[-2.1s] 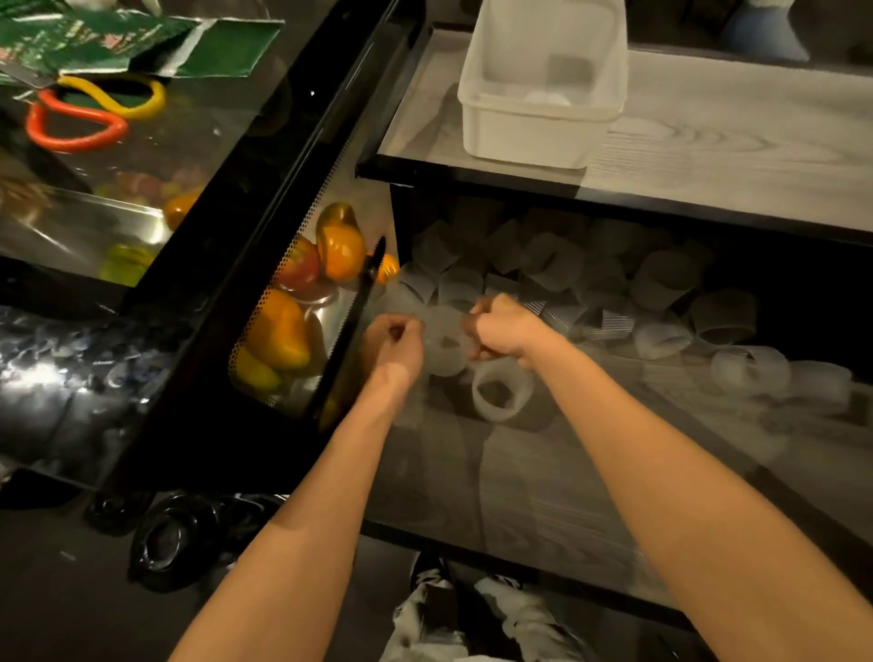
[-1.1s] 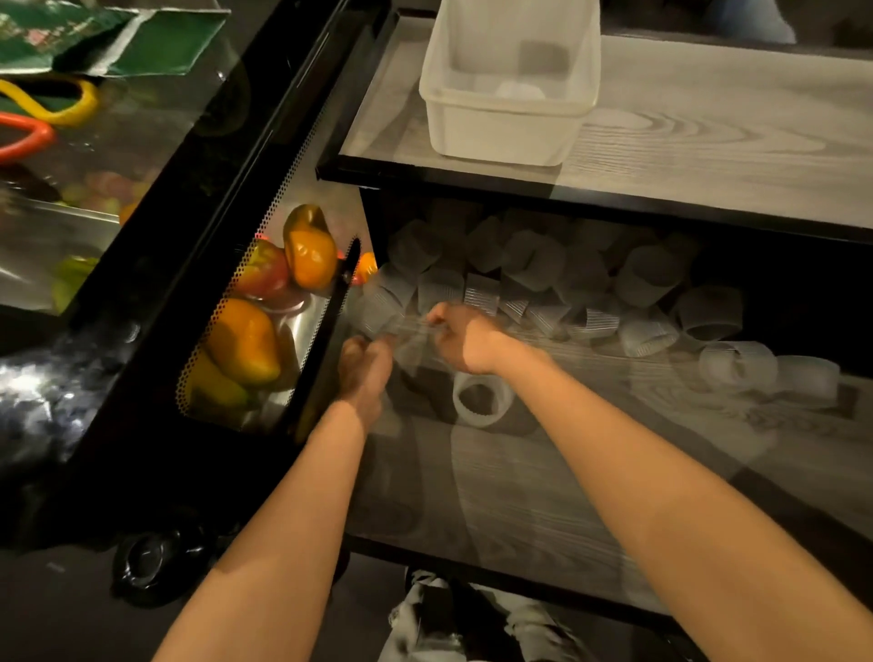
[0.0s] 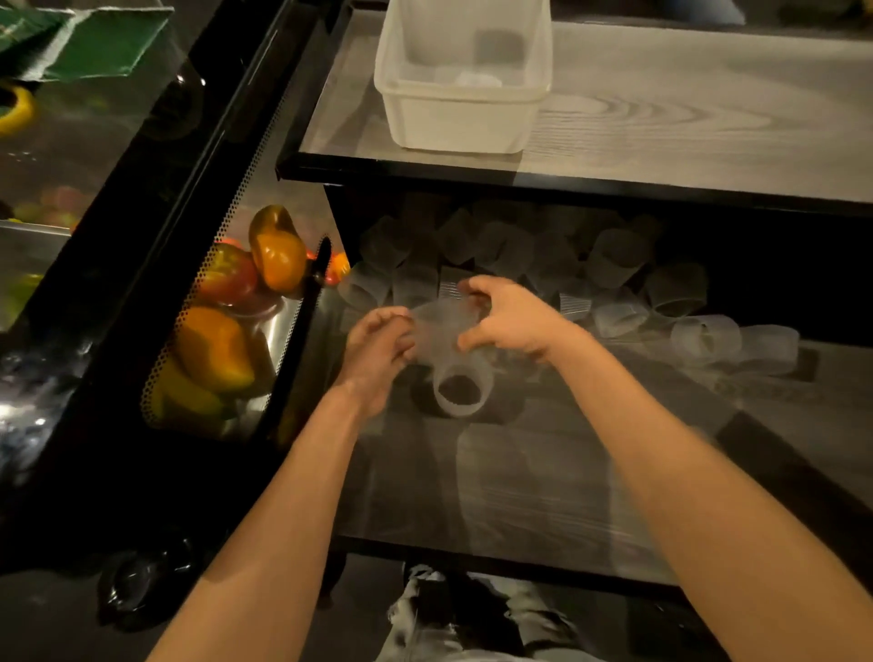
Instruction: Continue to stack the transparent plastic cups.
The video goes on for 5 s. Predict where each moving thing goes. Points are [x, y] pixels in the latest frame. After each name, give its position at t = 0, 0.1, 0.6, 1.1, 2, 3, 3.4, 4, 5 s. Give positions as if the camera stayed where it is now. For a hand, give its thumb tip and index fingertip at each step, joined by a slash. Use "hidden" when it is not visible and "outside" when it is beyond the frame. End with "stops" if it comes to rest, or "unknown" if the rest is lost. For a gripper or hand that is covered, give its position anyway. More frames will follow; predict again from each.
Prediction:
translucent ribbed plastic cup: [442, 330] [458, 348] [469, 372] hidden hidden hidden hidden hidden hidden
translucent ribbed plastic cup: [503, 250] [503, 250] [503, 250] [505, 249] [477, 333] hidden hidden hidden hidden
translucent ribbed plastic cup: hidden hidden hidden hidden [548, 255] [548, 255] [546, 252] [478, 355] hidden
left hand: [410, 325]/[414, 316] [426, 342]/[427, 326] [439, 378]/[441, 351] [468, 292]/[461, 276] [458, 325]/[454, 314] [514, 292]/[507, 273] [526, 253]/[521, 266] [452, 376]/[464, 326] [498, 333]/[510, 321]
right hand: [454, 345]/[463, 283] [468, 372]/[468, 307] [511, 394]/[477, 327] [518, 286]/[521, 252] [490, 354]/[492, 307] [573, 277]/[580, 269] [568, 260]/[573, 276] [503, 387]/[500, 349] [581, 362]/[579, 291]

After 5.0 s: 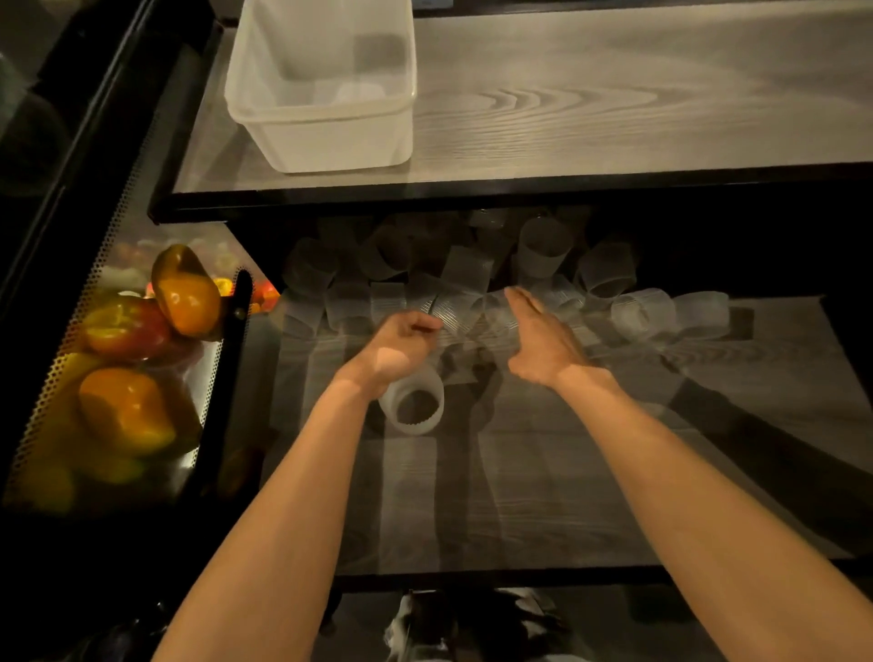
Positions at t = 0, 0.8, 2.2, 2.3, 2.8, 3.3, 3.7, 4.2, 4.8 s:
translucent ribbed plastic cup: [467, 270] [467, 270] [467, 270] [467, 270] [468, 259] [441, 310] [414, 385] [421, 385] hidden
left hand: [430, 344]/[442, 329] [447, 330]/[451, 327] [410, 327]/[411, 317] [421, 318]/[421, 300] [452, 294]/[452, 288] [423, 301]/[427, 291] [401, 363]/[412, 348] [417, 352]/[418, 335] [445, 313]/[444, 314]
right hand: [519, 359]/[508, 288] [535, 371]/[525, 326] [477, 335]/[475, 300] [483, 323]/[486, 286] [481, 293]/[489, 280] [462, 300]/[465, 297] [444, 383]/[445, 364] [449, 360]/[466, 355] [486, 333]/[481, 293]

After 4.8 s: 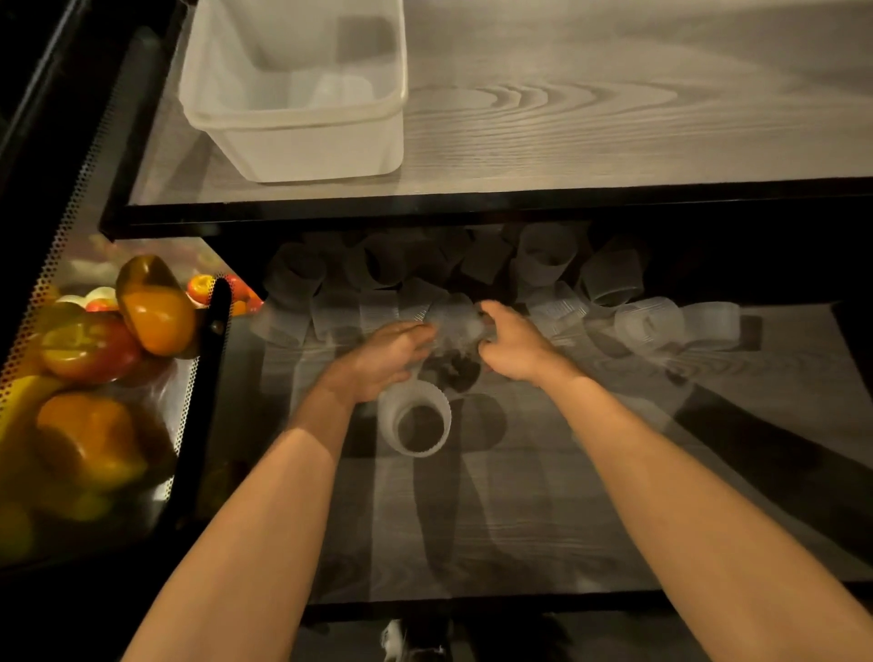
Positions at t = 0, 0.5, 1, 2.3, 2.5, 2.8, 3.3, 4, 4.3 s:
translucent ribbed plastic cup: [457, 322] [442, 340] [405, 412] hidden hidden hidden hidden hidden hidden
translucent ribbed plastic cup: [379, 310] [379, 310] [379, 310] [379, 310] [379, 310] [386, 330] [369, 314] [369, 360] [371, 361]
translucent ribbed plastic cup: [421, 300] [421, 300] [421, 300] [421, 300] [420, 311] [433, 336] [445, 320] [408, 329] [399, 341]
left hand: [440, 327]/[439, 326] [416, 323]/[423, 316] [387, 366]/[397, 360] [381, 314]/[379, 330] [383, 317]/[382, 326] [384, 331]/[380, 339] [370, 343]/[338, 321] [402, 391]/[367, 316] [407, 389]/[360, 316]
right hand: [483, 347]/[478, 302] [470, 308]/[468, 319] [443, 365]/[448, 369] [410, 316]/[438, 307] [414, 322]/[440, 306] [430, 331]/[444, 310] [456, 290]/[463, 297] [394, 293]/[406, 269] [378, 310]/[394, 281]

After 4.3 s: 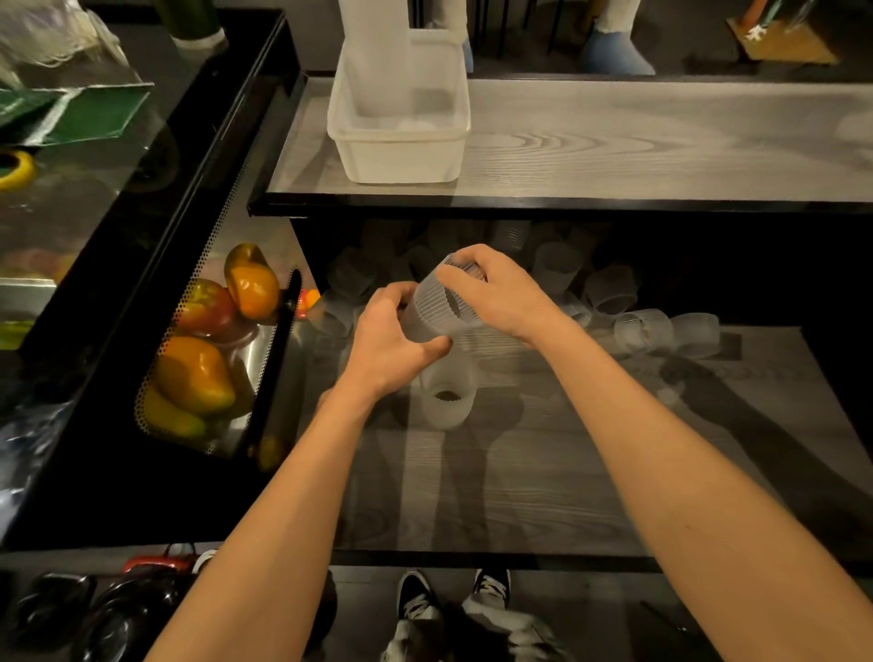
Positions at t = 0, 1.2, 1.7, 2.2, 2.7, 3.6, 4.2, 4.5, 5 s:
translucent ribbed plastic cup: [449, 299] [446, 370] hidden hidden hidden hidden hidden hidden hidden
translucent ribbed plastic cup: [378, 313] [378, 313] [373, 329] [378, 328] [409, 299] [448, 369] hidden hidden hidden
translucent ribbed plastic cup: [331, 315] [331, 315] [331, 315] [331, 315] [331, 315] [331, 315] [345, 316] [342, 318] [407, 322]
left hand: [451, 339]/[418, 284] [424, 402]/[427, 333] [379, 345]/[359, 328] [369, 330]/[358, 318] [392, 304]/[391, 301] [406, 356]/[412, 312] [341, 330]/[323, 297] [343, 328]/[325, 312] [379, 303]/[389, 302]
right hand: [440, 266]/[448, 256] [464, 334]/[462, 339] [455, 321]/[446, 331] [393, 313]/[393, 315] [425, 286]/[428, 282] [516, 373]/[469, 304] [375, 329]/[376, 323] [361, 329]/[359, 322] [420, 291]/[420, 295]

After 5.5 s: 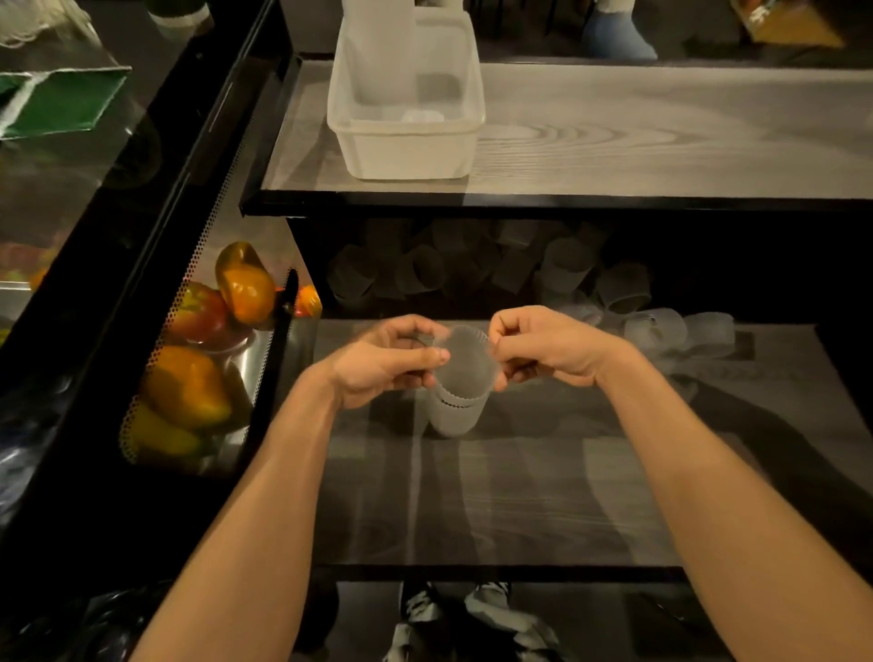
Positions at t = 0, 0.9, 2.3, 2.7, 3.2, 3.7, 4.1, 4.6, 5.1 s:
stack of translucent plastic cups: [457, 407] [457, 407] [457, 407] [457, 407] [457, 407] [469, 390] [551, 389] [587, 376] [563, 402]
translucent ribbed plastic cup: [420, 269] [420, 269] [462, 364] [470, 366] [463, 364] [474, 363] hidden hidden hidden
left hand: [445, 359]/[449, 340] [413, 293]/[406, 287] [443, 346]/[455, 331] [450, 337]/[463, 327] [438, 328]/[458, 321] [456, 340]/[475, 334] [553, 341]/[568, 341] [624, 309]/[626, 321] [620, 343]/[627, 351]
right hand: [491, 359]/[494, 351] [449, 293]/[447, 291] [481, 382]/[500, 382] [491, 363]/[512, 362] [481, 368]/[510, 364] [488, 352]/[493, 344] [580, 347]/[575, 345] [660, 340]/[645, 333] [625, 373]/[607, 355]

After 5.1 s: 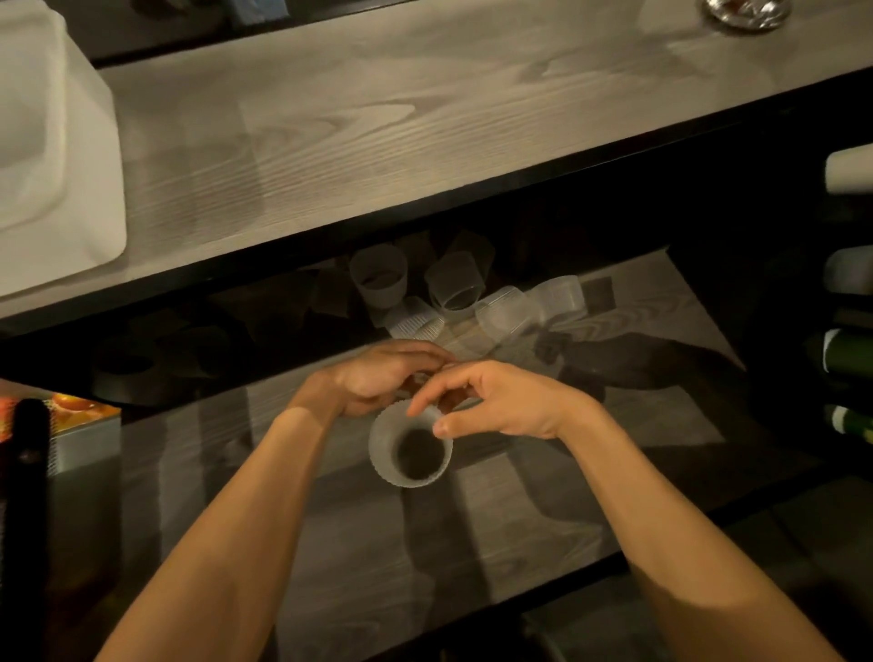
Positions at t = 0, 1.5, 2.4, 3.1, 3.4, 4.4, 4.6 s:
translucent ribbed plastic cup: [505, 314] [524, 332] [435, 360] [398, 442] [395, 443] hidden hidden
translucent ribbed plastic cup: [557, 302] [566, 335] [465, 377] [394, 432] [389, 434] hidden hidden
left hand: [445, 365]/[460, 367] [523, 344]/[519, 313] [468, 350]/[460, 306] [364, 402]/[392, 391] [372, 391]/[390, 392] [395, 353]/[381, 339] [402, 360]/[395, 334]
right hand: [433, 425]/[410, 408] [554, 360]/[557, 313] [447, 409]/[444, 319] [410, 486]/[399, 410] [406, 490]/[395, 414] [447, 366]/[440, 315] [448, 374]/[441, 311]

